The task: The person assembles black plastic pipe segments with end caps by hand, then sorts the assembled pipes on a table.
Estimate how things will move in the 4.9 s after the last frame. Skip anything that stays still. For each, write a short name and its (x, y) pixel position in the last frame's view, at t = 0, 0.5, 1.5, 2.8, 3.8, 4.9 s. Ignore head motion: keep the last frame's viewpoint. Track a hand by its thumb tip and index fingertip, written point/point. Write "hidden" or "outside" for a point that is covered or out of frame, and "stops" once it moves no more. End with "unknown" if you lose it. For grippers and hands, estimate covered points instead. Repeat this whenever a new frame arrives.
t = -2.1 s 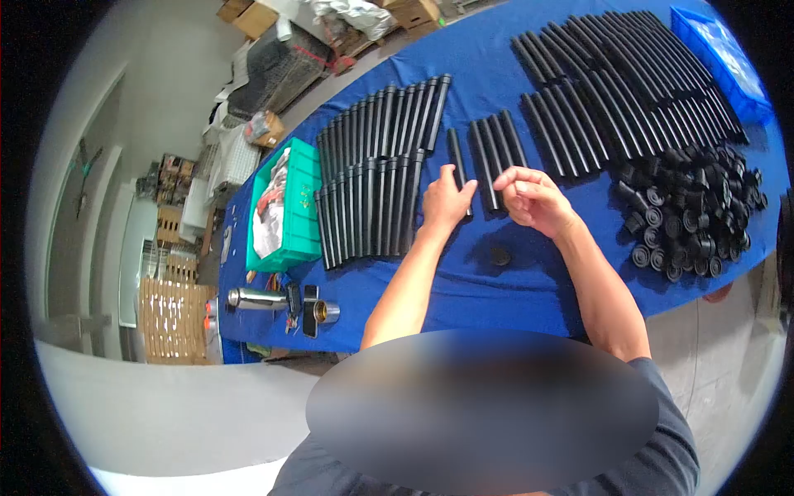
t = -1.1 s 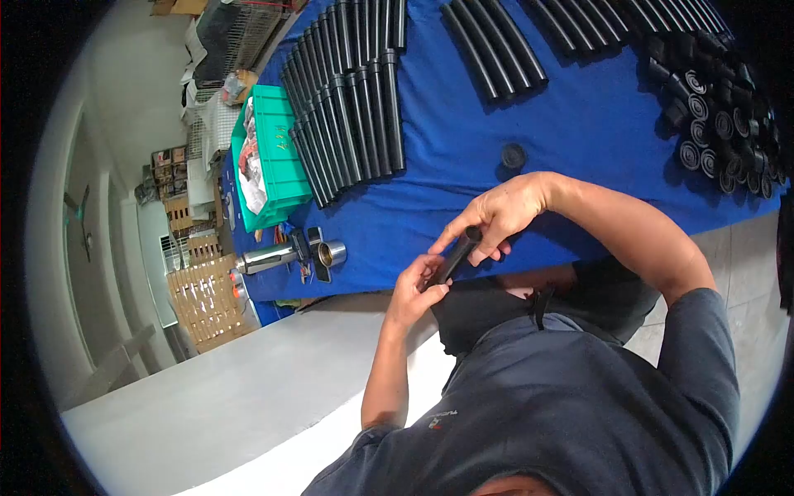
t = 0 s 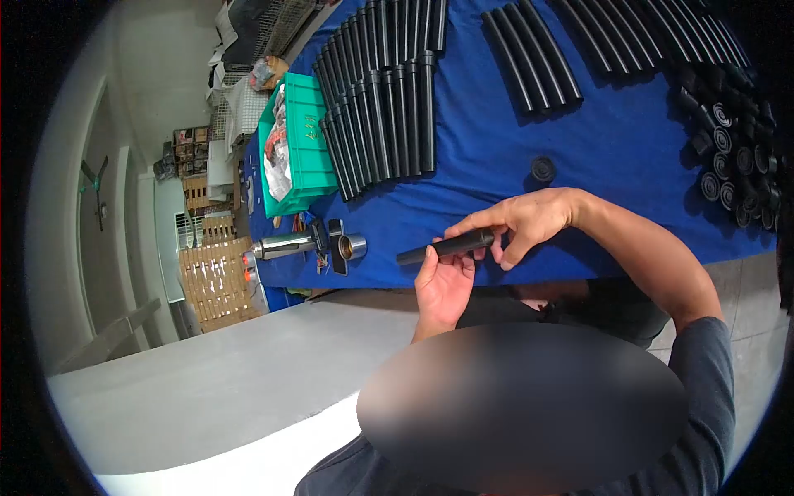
black plastic pipe: (445, 247) (457, 244) (408, 242) (484, 198) (430, 212) (420, 206)
black plastic end cap: (542, 169) (542, 169) (542, 169) (542, 169) (498, 158) (488, 173)
left hand: (422, 248)/(439, 237) (436, 251)/(447, 242) (423, 236)/(418, 214) (497, 208)/(519, 209) (431, 214)/(441, 194) (438, 198)/(436, 183)
right hand: (505, 270)/(453, 236) (496, 250)/(451, 234) (503, 272)/(450, 234) (525, 116)/(493, 101) (503, 175)/(488, 154) (484, 192)/(474, 166)

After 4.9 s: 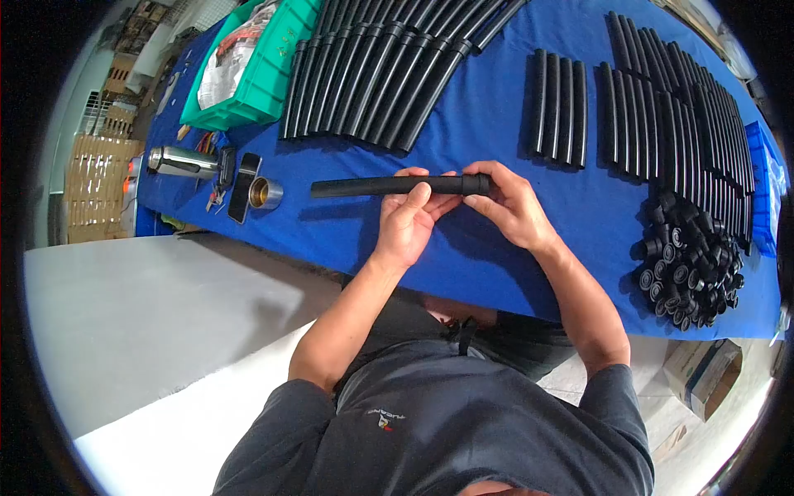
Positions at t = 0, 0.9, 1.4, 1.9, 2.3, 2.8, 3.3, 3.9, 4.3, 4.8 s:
black plastic pipe: (395, 185) (415, 189) stops
black plastic end cap: (476, 185) (491, 189) (493, 190) (491, 193) (487, 202) (481, 206) (477, 206) (481, 207) stops
left hand: (422, 186)/(424, 169) (391, 195)/(407, 174) (393, 196)/(408, 173) (392, 196)/(405, 174) (384, 191)/(404, 173) (385, 190)/(397, 176) (387, 194)/(402, 176) (388, 191)/(403, 174) stops
right hand: (471, 202)/(470, 172) (474, 203)/(475, 179) (473, 203)/(473, 184) (474, 205)/(475, 181) (467, 213)/(471, 187) (467, 220)/(469, 199) stops

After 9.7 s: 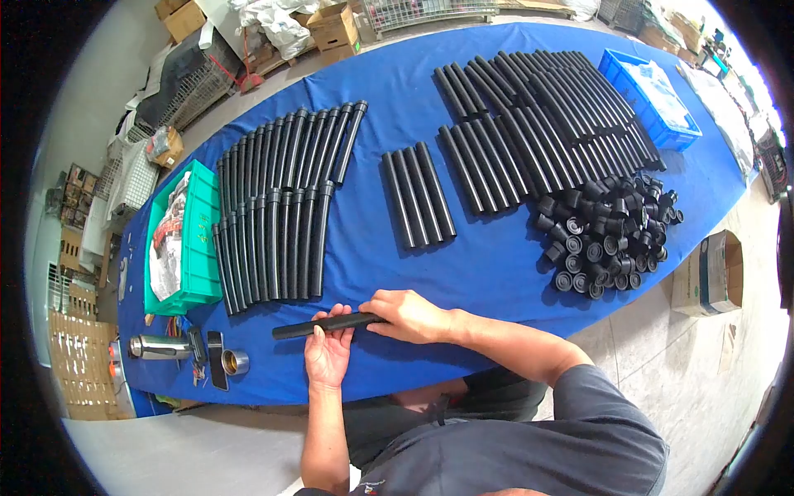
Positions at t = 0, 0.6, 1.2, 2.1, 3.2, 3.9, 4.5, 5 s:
black plastic pipe: (329, 324) (331, 324) (331, 324) (329, 325) (291, 259) (290, 241) stops
black plastic end cap: (382, 317) (383, 318) (384, 316) (385, 313) (289, 196) stops
left hand: (315, 328)/(322, 313) (316, 328)/(322, 314) (316, 326)/(323, 312) (317, 328)/(327, 310) (298, 247)/(279, 218) (296, 228)/(277, 207) (397, 223)/(400, 202) (394, 211)/(383, 200)
right hand: (373, 330)/(363, 310) (374, 331)/(369, 315) (374, 331)/(366, 310) (370, 325)/(365, 313) (375, 303)/(369, 277) (377, 306)/(373, 295) (384, 323)/(397, 325) (383, 326)/(399, 325)

